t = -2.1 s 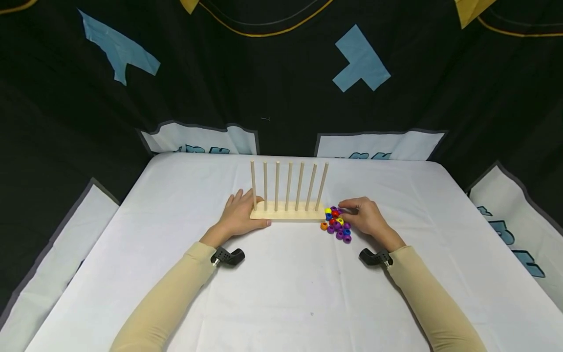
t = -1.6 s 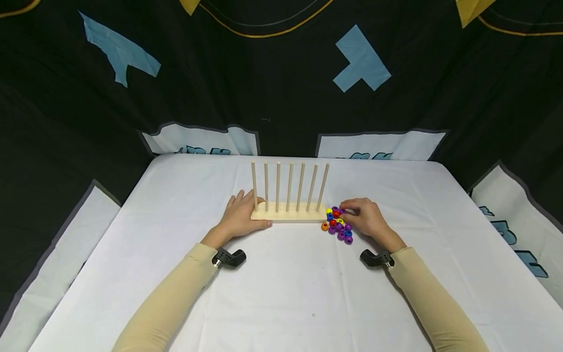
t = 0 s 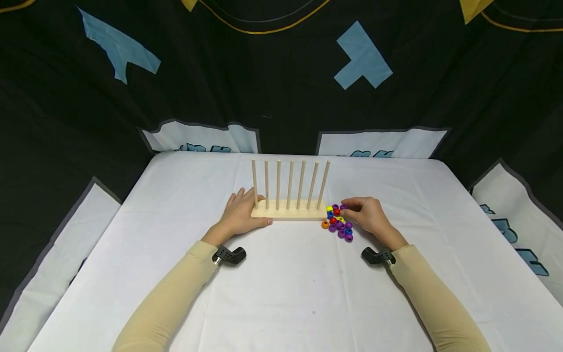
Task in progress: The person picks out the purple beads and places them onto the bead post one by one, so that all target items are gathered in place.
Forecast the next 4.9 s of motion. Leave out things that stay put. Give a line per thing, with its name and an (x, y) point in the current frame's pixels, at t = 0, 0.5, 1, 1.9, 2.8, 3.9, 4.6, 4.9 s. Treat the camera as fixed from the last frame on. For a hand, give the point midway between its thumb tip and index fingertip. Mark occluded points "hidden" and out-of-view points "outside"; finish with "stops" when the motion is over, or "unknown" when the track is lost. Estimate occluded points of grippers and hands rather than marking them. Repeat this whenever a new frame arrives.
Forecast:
purple bead: (343, 206) (343, 202) (349, 177) (335, 155) (329, 158) (327, 163) (326, 163) (314, 204)
right hand: (334, 208) (334, 202) (339, 178) (325, 157) (320, 161) stops

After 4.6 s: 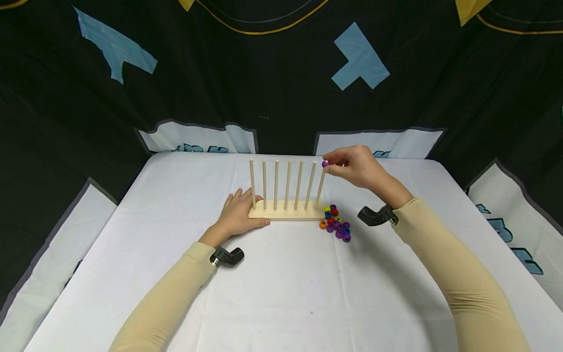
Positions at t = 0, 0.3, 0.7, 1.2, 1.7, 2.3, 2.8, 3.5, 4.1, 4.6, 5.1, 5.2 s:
purple bead: (325, 163) (313, 205) stops
right hand: (317, 165) (318, 164) (319, 166) (322, 168) (329, 179) (331, 194) (328, 201) (325, 205) stops

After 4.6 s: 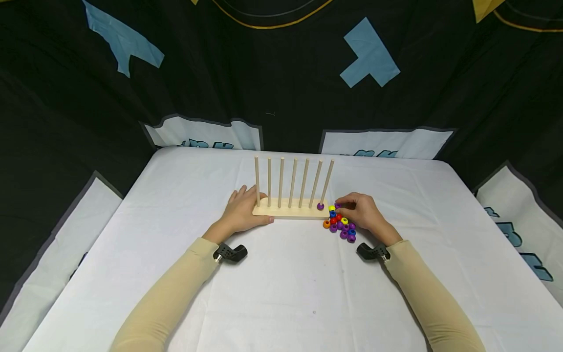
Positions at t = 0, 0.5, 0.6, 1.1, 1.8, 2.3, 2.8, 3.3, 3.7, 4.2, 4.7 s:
purple bead: (339, 205) (339, 203) (339, 203) (340, 199) (343, 173) (346, 156) (338, 153) (334, 155) (333, 158) (331, 163) (331, 163)
right hand: (329, 207) (331, 203) (330, 203) (331, 200) (335, 173) (339, 157) (330, 154) (327, 157) (325, 159) (323, 164) (323, 165)

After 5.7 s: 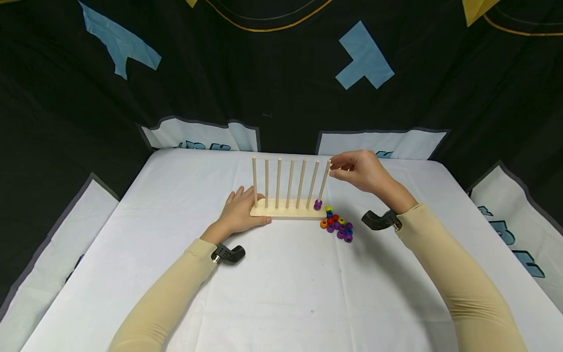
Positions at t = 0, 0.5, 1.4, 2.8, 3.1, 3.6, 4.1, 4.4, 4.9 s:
purple bead: (349, 226) (349, 226) (349, 226) (349, 226) (348, 224) (349, 221) (348, 219) stops
right hand: (324, 168) (331, 174) (344, 200) (343, 222) (341, 223) (342, 223) (341, 220) (339, 220) (340, 216)

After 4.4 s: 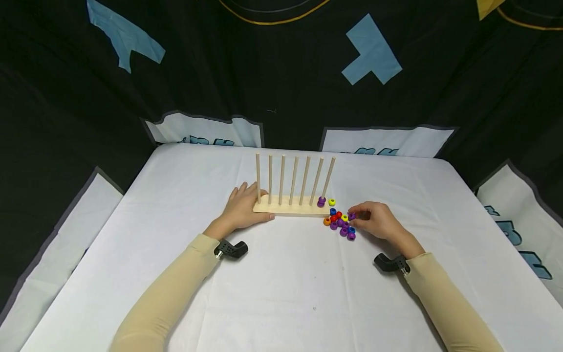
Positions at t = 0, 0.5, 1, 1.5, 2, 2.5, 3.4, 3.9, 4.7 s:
purple bead: (352, 216) (352, 213) (353, 210) (351, 207) (347, 203) (345, 201) (347, 175) (345, 158) (335, 153)
right hand: (343, 217) (344, 213) (344, 211) (342, 207) (339, 204) (336, 202) (338, 176) (337, 160) (328, 155)

